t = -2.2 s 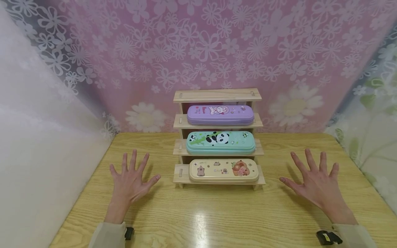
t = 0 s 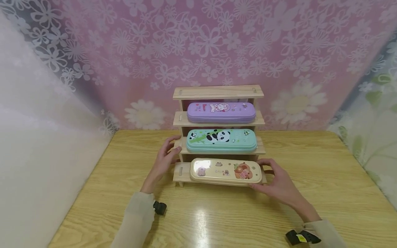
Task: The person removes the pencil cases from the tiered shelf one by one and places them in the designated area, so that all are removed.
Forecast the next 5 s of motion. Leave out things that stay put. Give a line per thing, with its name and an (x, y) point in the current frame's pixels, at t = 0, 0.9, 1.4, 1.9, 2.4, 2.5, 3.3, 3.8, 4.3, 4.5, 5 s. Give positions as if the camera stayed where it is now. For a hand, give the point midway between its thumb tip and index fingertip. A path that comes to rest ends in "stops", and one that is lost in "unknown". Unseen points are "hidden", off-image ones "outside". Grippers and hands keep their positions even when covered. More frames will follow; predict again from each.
cream cartoon pencil case: (226, 171) (247, 173) (263, 173) (283, 174) (301, 175) (306, 173) (295, 154) (285, 151) (277, 152) stops
right hand: (256, 173) (275, 175) (293, 175) (317, 175) (338, 177) (342, 176) (317, 164) (301, 166) (290, 171) (292, 169) (286, 153)

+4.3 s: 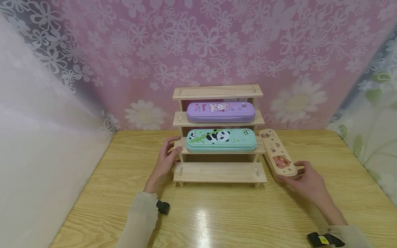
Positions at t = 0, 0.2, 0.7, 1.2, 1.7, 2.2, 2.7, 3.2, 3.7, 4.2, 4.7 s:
mint green panda pencil case: (221, 139) (221, 139) (221, 139) (221, 139) (221, 139) (225, 144) (235, 149) (249, 151) (275, 148) (292, 149) (310, 143)
right hand: (291, 170) (292, 168) (286, 152) (262, 144) (251, 141) (255, 146) (263, 154) (279, 160) (306, 163) (324, 164) (336, 160)

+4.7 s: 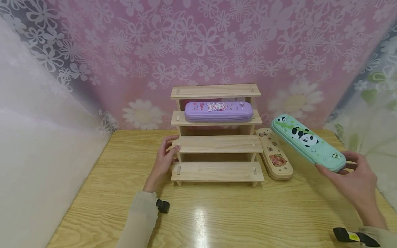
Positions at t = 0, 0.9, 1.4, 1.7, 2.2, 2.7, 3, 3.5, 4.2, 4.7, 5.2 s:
mint green panda pencil case: (306, 143) (300, 146) stops
purple bunny pencil case: (219, 110) (219, 110) (219, 110) (219, 110) (219, 110) (219, 110) (219, 111) (218, 114) (221, 117) (236, 125) (255, 127)
right hand: (332, 159) (323, 162) (320, 160) (308, 146) (277, 125) (258, 113) (250, 112) (248, 117) (248, 124) (264, 133) (284, 138)

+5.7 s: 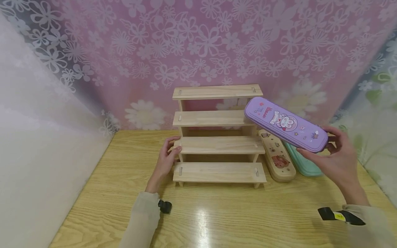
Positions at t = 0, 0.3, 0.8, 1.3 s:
purple bunny pencil case: (285, 124) (303, 123) (321, 130) (330, 142)
right hand: (315, 141) (331, 143) (343, 149) (349, 157)

